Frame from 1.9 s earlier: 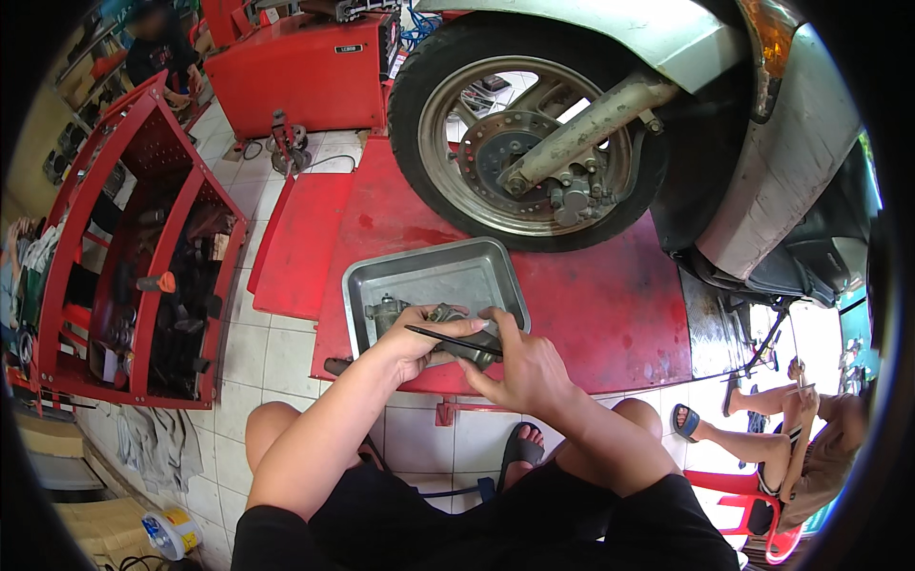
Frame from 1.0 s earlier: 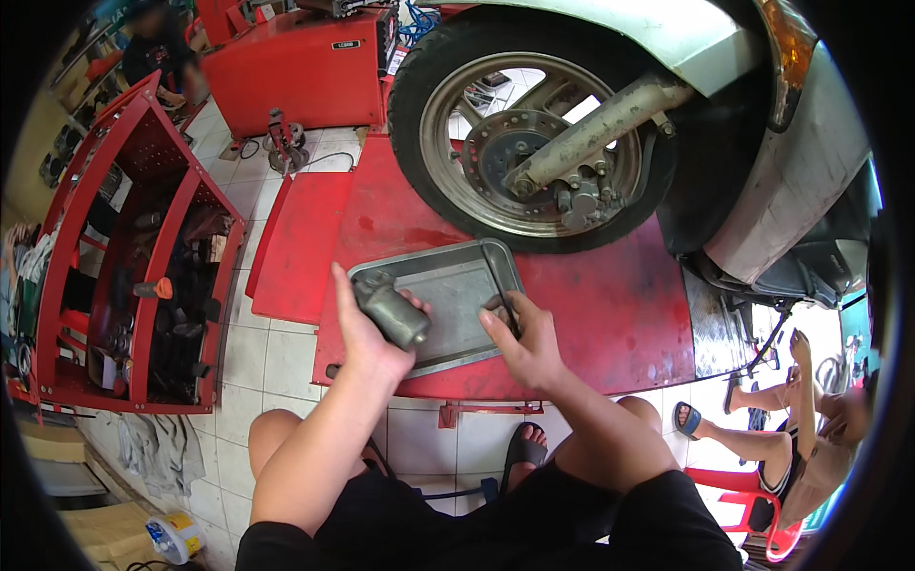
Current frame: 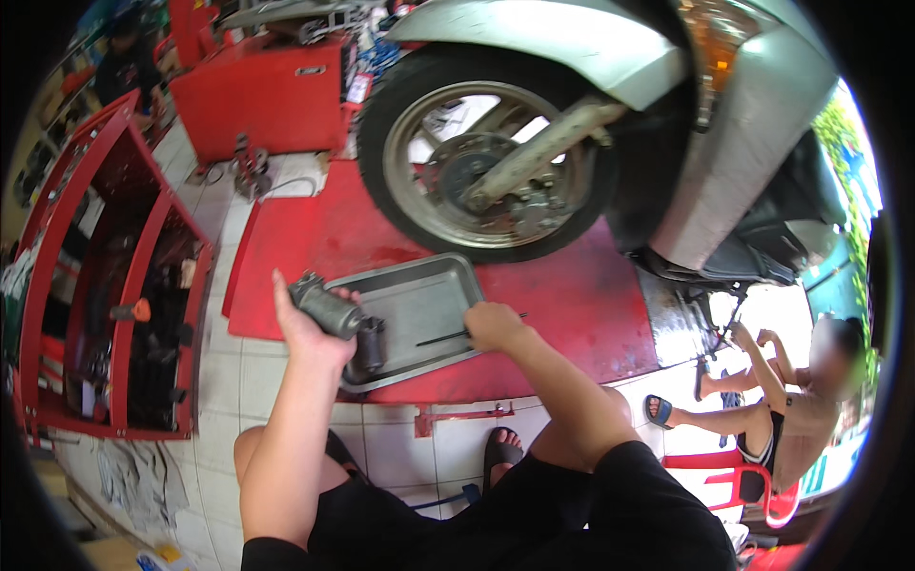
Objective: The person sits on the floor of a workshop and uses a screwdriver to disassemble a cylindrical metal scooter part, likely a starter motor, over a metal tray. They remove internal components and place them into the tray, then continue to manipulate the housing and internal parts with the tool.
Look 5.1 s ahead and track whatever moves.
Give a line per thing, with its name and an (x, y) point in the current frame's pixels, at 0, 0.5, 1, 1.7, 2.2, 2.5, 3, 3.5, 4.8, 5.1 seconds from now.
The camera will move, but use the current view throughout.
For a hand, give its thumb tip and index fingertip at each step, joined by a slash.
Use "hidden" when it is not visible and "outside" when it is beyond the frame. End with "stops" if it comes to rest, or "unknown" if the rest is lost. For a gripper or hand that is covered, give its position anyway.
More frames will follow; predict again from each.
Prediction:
grey cylindrical starter motor: (326, 307) (339, 305) (354, 312) (328, 314) (318, 318) (313, 320) (311, 318) (312, 312) (394, 381) (400, 397)
black T-handle screwdriver: (470, 331) (488, 317) (507, 368) (469, 356) (470, 360) (489, 362) (468, 361) (538, 362) (474, 332) (435, 365)
left hand: (271, 271)/(316, 281) (290, 271)/(328, 280) (304, 279)/(342, 286) (274, 283)/(312, 285) (265, 282)/(303, 281) (263, 292)/(302, 295) (260, 290)/(300, 291) (265, 282)/(303, 287) (363, 324)/(406, 346) (368, 347)/(413, 367)
right hand: (478, 338)/(477, 329) (485, 340)/(488, 323) (490, 379)/(497, 365) (461, 366)/(471, 357) (467, 363)/(480, 357) (478, 373)/(483, 364) (463, 369)/(470, 362) (534, 369)/(534, 359) (450, 348)/(449, 340) (420, 378)/(418, 367)

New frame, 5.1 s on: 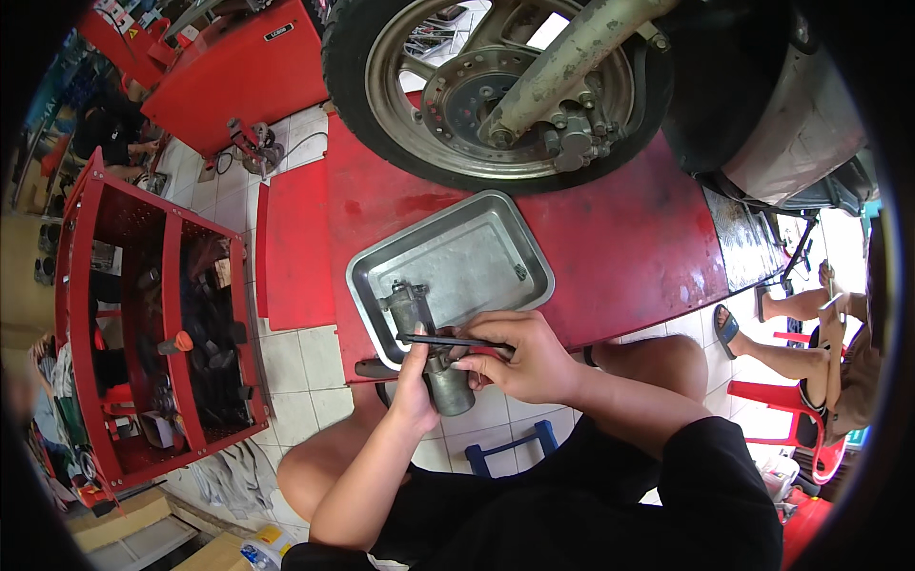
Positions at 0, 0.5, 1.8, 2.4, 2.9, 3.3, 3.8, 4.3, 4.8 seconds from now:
grey cylindrical starter motor: (448, 380) (452, 383) (464, 385) (463, 380) (456, 375) (459, 379) (465, 380) stops
black T-handle screwdriver: (479, 344) (478, 353) (481, 350) (491, 326) (567, 315) (563, 327) (558, 344) (554, 324) (560, 354)
left hand: (406, 328)/(459, 336) (416, 330)/(459, 340) (426, 329)/(481, 341) (421, 327)/(480, 335) (410, 323)/(469, 330) (422, 325)/(472, 335) (432, 326)/(475, 338) stops
right hand: (463, 363)/(461, 349) (464, 372)/(460, 352) (466, 370)/(468, 348) (486, 349)/(482, 338) (545, 330)/(535, 323) (536, 339)/(530, 335) (529, 349)/(523, 339) (521, 341)/(517, 325) (517, 367)/(506, 332)

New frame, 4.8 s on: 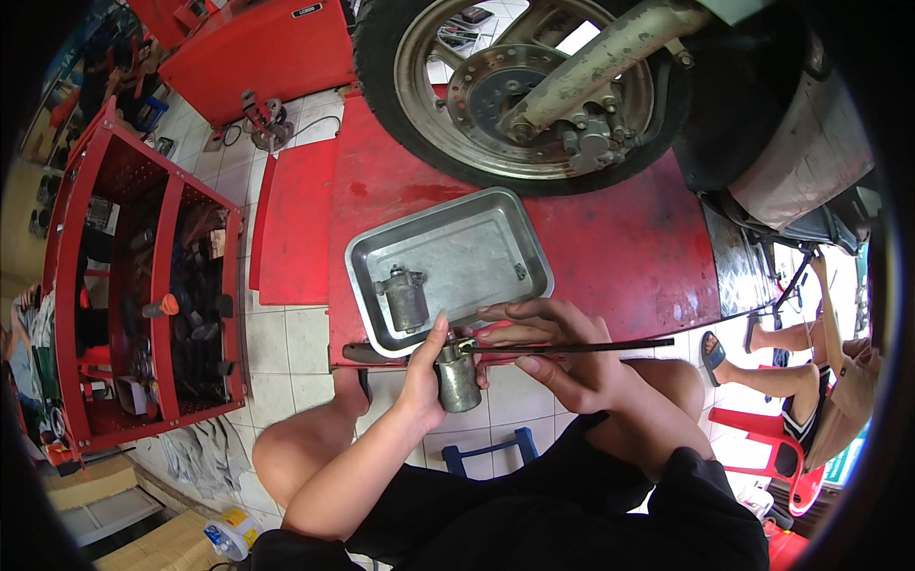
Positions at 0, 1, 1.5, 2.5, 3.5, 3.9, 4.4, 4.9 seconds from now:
grey cylindrical starter motor: (457, 375) (459, 374) (452, 367) (443, 340) (424, 336) (438, 343) (457, 345) (462, 341)
black T-handle screwdriver: (562, 348) (566, 340) (569, 343) (533, 270) (486, 298) (469, 321) (465, 326) (465, 331)
left hand: (436, 315)/(470, 335) (439, 314)/(467, 339) (432, 310)/(453, 325) (475, 343)/(444, 300) (381, 292)/(429, 297) (402, 302)/(441, 305) (426, 306)/(448, 307) (421, 307)/(452, 305)
right hand: (517, 358)/(510, 320) (528, 351)/(518, 338) (533, 348)/(526, 338) (536, 276)/(538, 275) (471, 319)/(477, 310) (458, 342)/(466, 329) (461, 339)/(469, 322) (464, 342)/(465, 321)

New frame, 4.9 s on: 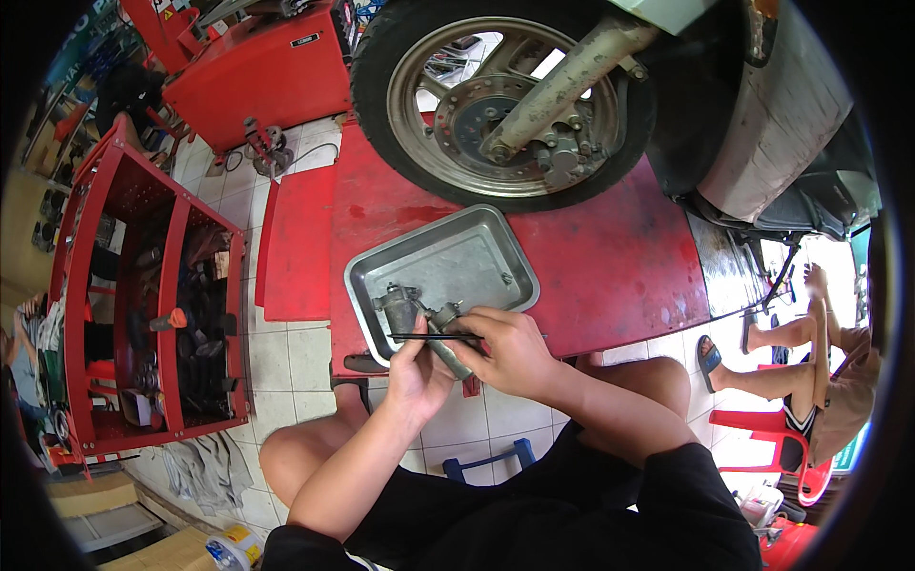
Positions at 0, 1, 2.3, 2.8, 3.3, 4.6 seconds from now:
grey cylindrical starter motor: (453, 347) (458, 348) (457, 345) (428, 333) (408, 321) (412, 323)
black T-handle screwdriver: (456, 337) (468, 325) (487, 296) (516, 291) (485, 330) (486, 329)
left hand: (415, 317)/(444, 315) (427, 325)/(445, 320) (420, 322)/(447, 320) (387, 311)/(418, 305) (364, 297)/(392, 291) (374, 302)/(398, 293)
right hand: (456, 347)/(456, 328) (460, 339)/(467, 326) (483, 304)/(491, 294) (517, 299)/(514, 292) (489, 343)/(503, 322) (486, 339)/(489, 316)

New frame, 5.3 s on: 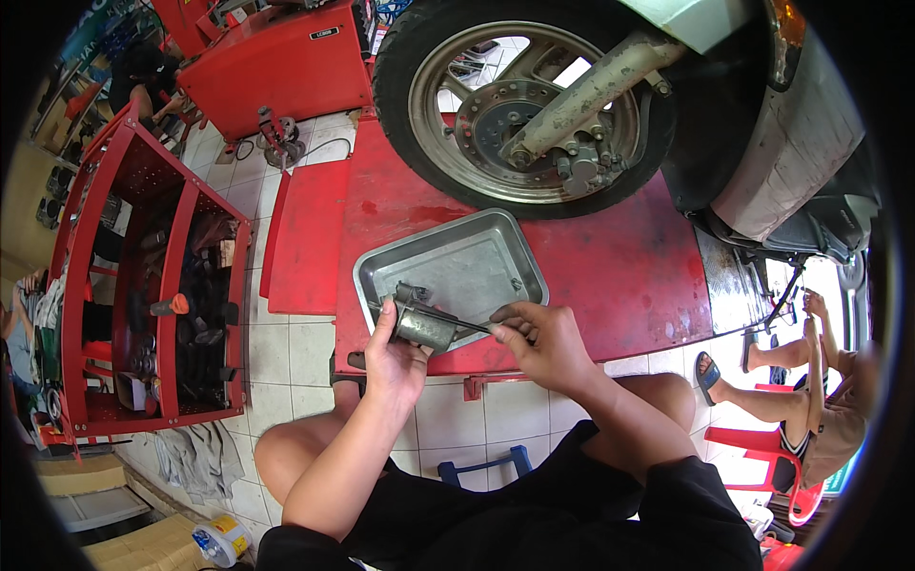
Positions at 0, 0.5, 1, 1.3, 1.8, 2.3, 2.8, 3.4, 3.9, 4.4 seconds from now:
black T-handle screwdriver: (488, 330) (495, 331) (495, 334) (490, 330) (491, 333) (487, 334) (487, 329) (492, 337) (494, 339) (488, 352)
right hand: (497, 342)/(499, 318) (494, 342)/(497, 317) (492, 344)/(496, 314) (496, 344)/(503, 312) (493, 344)/(498, 315) (491, 345)/(492, 320) (495, 343)/(497, 318) (493, 343)/(492, 317) (492, 346)/(492, 322) (491, 353)/(488, 351)

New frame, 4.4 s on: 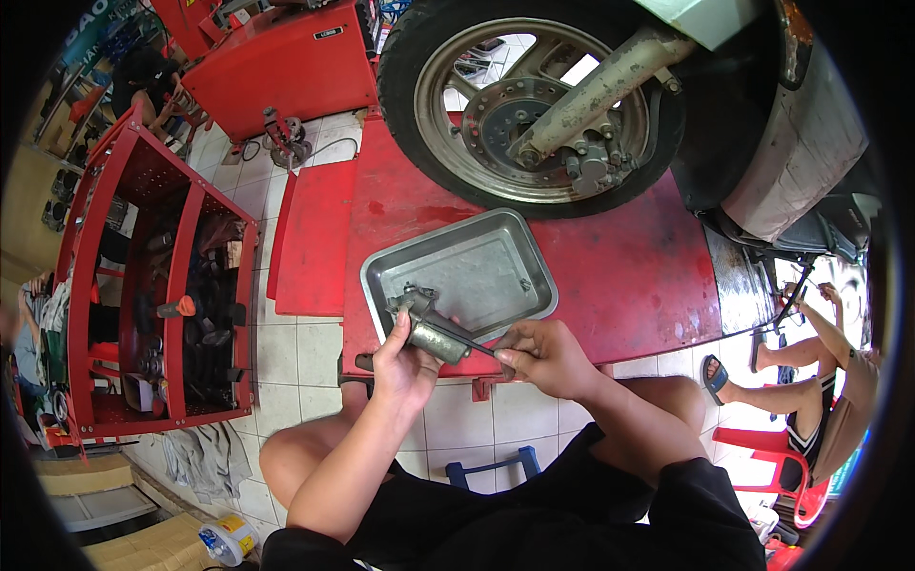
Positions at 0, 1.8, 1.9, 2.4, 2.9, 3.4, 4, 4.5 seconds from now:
grey cylindrical starter motor: (433, 333) (421, 305) (426, 304) (419, 328) (412, 321) (405, 325) (422, 329) (423, 329)
black T-handle screwdriver: (496, 354) (531, 289) (528, 284) (529, 278) (539, 272) (512, 279) (505, 248) (493, 291)
left hand: (397, 310)/(424, 301) (373, 284)/(399, 277) (377, 284)/(407, 277) (375, 284)/(407, 285) (382, 283)/(398, 283) (359, 296)/(393, 291) (369, 304)/(416, 281) (383, 310)/(428, 289)
right hand: (500, 355)/(497, 353) (536, 295)/(536, 294) (530, 293)/(535, 290) (520, 288)/(524, 278) (533, 280)/(540, 274) (517, 284)/(518, 284) (489, 260)/(494, 252) (470, 313)/(462, 307)

